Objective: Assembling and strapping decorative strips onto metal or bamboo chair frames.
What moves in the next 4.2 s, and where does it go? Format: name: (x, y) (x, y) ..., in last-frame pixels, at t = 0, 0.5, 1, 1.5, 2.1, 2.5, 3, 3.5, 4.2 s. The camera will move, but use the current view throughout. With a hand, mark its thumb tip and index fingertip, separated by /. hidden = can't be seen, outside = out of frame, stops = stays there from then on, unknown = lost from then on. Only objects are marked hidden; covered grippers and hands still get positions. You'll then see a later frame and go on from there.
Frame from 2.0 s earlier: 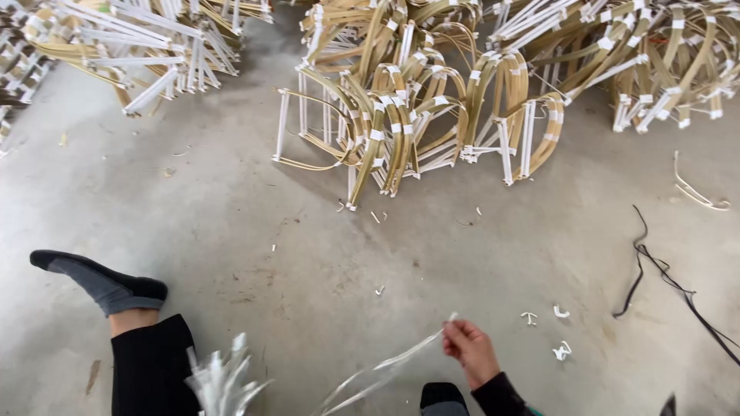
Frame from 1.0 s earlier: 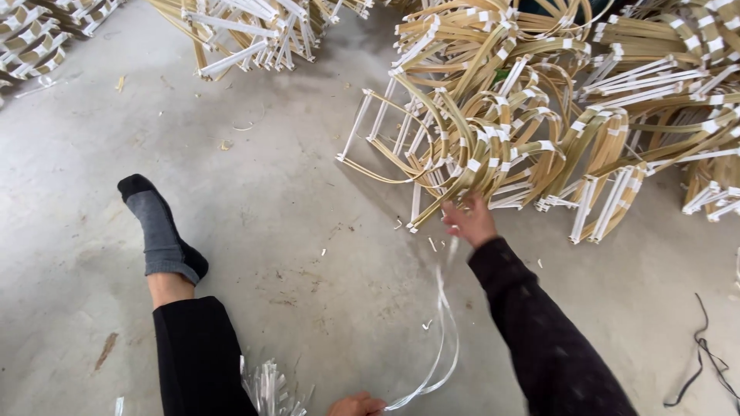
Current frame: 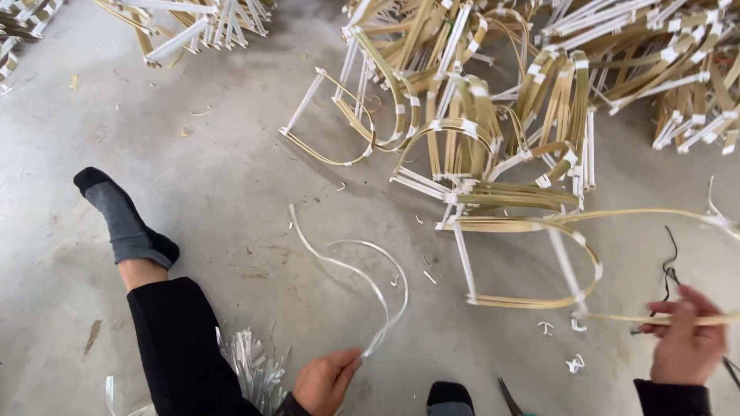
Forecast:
translucent white plastic strap: (347, 268) (360, 274) (358, 311) (363, 358) (385, 306) stops
translucent white plastic strap: (399, 272) (386, 256) (376, 337) (369, 361) (461, 348) stops
bamboo arch frame with white crossbar: (653, 266) (463, 382) (362, 385) (362, 373) (370, 367) (366, 360) (381, 332) stops
bamboo arch frame with white crossbar: (526, 263) (435, 292) (435, 292) (435, 292) (425, 294) (448, 266) (389, 329) (381, 336) (383, 336)
bamboo arch frame with white crossbar: hidden (521, 269) (521, 269) (521, 269) (521, 269) (521, 269) (521, 269) (521, 269) (408, 311)
left hand: (356, 364)/(358, 353) (346, 357)/(359, 358) (305, 412)/(312, 410) (306, 361)/(312, 375) (334, 373)/(324, 348) (324, 384)/(315, 351) (321, 323)/(330, 323) (338, 341)/(330, 326) (333, 335)/(334, 323)
right hand: (672, 302)/(664, 298) (498, 332)/(479, 303) (410, 333)/(382, 320) (429, 343)/(424, 351) (431, 340)/(426, 327) (438, 309)/(437, 301) (425, 364)/(420, 354) (471, 306)/(474, 277) (446, 400)/(441, 376)

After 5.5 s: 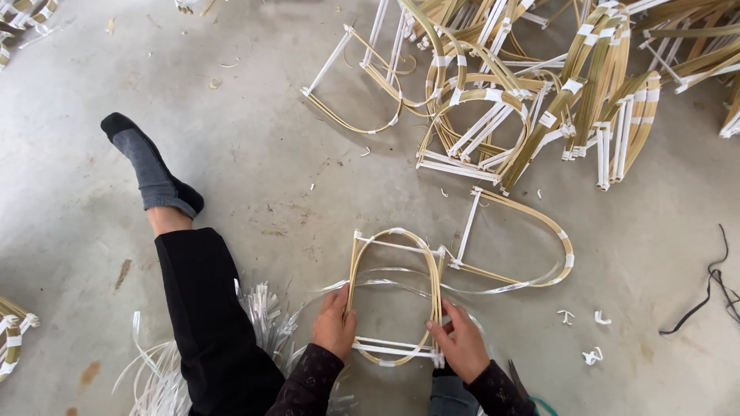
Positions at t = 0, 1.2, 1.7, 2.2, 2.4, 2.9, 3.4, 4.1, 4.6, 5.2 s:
bamboo arch frame with white crossbar: (515, 240) (389, 301) (390, 297) hidden hidden hidden hidden hidden hidden hidden
bamboo arch frame with white crossbar: (469, 134) (469, 134) (474, 146) (398, 281) (391, 301) (387, 296) hidden hidden hidden hidden
bamboo arch frame with white crossbar: (472, 129) (472, 129) (477, 142) (390, 277) (277, 276) (346, 297) (392, 299) (392, 299) (392, 299) hidden
bamboo arch frame with white crossbar: (534, 139) (534, 139) (534, 139) (534, 139) (534, 139) (534, 139) (534, 139) (534, 139) (632, 190) (390, 294)
left hand: (352, 312)/(346, 282) (347, 292)/(343, 280) (349, 297)/(331, 266) (335, 320)/(352, 289) (287, 328)/(286, 298) (290, 373)/(310, 359) (330, 281)/(324, 248) (365, 315)/(331, 282) (322, 302)/(304, 275) (346, 322)/(321, 278)
right hand: (430, 324)/(442, 296) (458, 263)/(452, 243) (529, 140)/(537, 132) (457, 222)/(450, 213) (440, 243)/(433, 228) (449, 250)/(438, 235) (446, 315)/(452, 287) (491, 193)/(523, 172) (626, 259)/(624, 243) (492, 171)/(513, 158)

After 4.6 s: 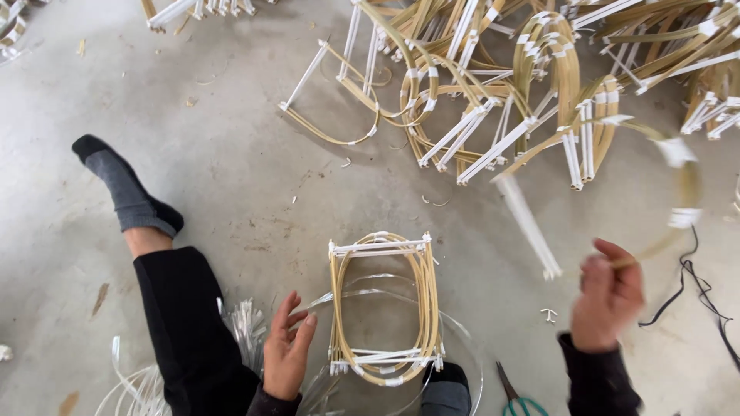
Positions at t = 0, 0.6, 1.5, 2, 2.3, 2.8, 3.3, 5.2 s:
bamboo arch frame with white crossbar: (601, 196) (379, 309) (384, 310) hidden hidden hidden hidden hidden
bamboo arch frame with white crossbar: hidden (524, 109) (671, 202) (398, 336) (390, 301) (387, 309) hidden hidden
bamboo arch frame with white crossbar: hidden hidden (511, 180) (511, 180) (499, 221) (501, 178) (385, 312) hidden
bamboo arch frame with white crossbar: hidden hidden (522, 281) (511, 337) stops
bamboo arch frame with white crossbar: hidden hidden (410, 155) (410, 155) (410, 155) (410, 155) (410, 155) (402, 329)
left hand: (311, 321)/(293, 294) (337, 340)/(309, 296) (328, 330)/(301, 292) (321, 316)/(321, 284) (339, 307)/(320, 281) (336, 319)/(326, 286) (315, 318)/(317, 295) unknown
right hand: (602, 262)/(600, 246) (473, 181)/(492, 168) (680, 280)/(684, 275) (443, 243)/(417, 241) (455, 236)/(468, 224) (510, 261)/(510, 245) (440, 247)/(417, 227) (492, 264)/(465, 242)

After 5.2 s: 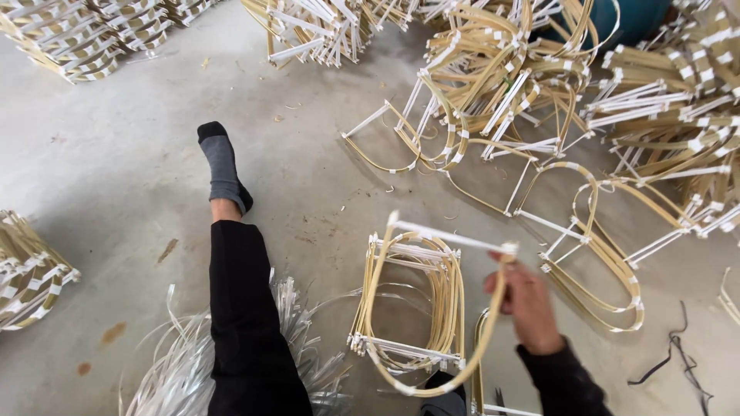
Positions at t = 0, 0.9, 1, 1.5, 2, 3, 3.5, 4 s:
translucent white plastic strap: (399, 285) (399, 285) (399, 285) (399, 285) (352, 299) (349, 296) hidden hidden
bamboo arch frame with white crossbar: (439, 306) (419, 304) (419, 306) (408, 303) (390, 286) stops
right hand: (514, 269)/(494, 254) (483, 290)/(475, 277) (485, 291)/(466, 284) (463, 290)/(443, 284) (411, 286)/(409, 278) (395, 303)/(395, 298) (388, 320)/(368, 311) unknown

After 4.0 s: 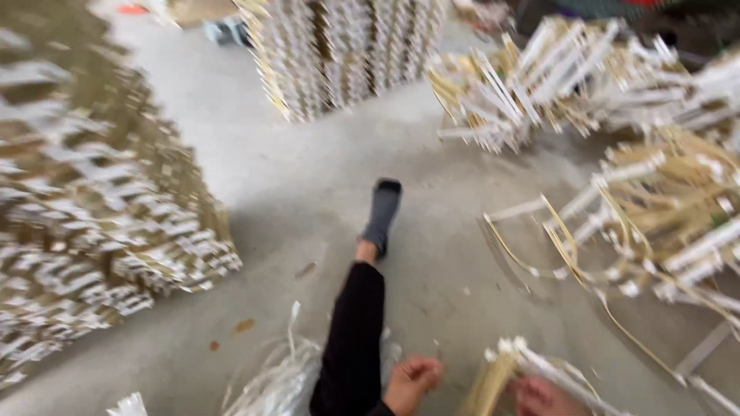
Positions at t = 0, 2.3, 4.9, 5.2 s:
left hand: (437, 373)/(439, 371) outside (500, 389)/(504, 384) (505, 394)/(505, 390)

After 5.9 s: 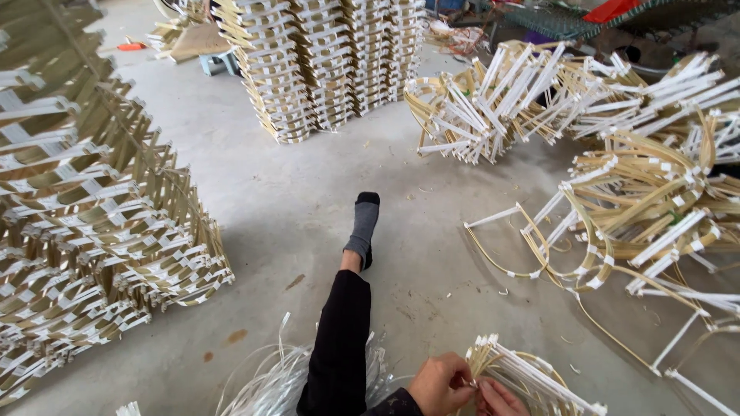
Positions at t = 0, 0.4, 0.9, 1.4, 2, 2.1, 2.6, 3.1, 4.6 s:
translucent white plastic strap: (474, 385) (475, 377) (499, 367) stops
left hand: (468, 386)/(465, 379) (465, 387)/(457, 382) outside/(543, 402) outside outside outside outside outside outside

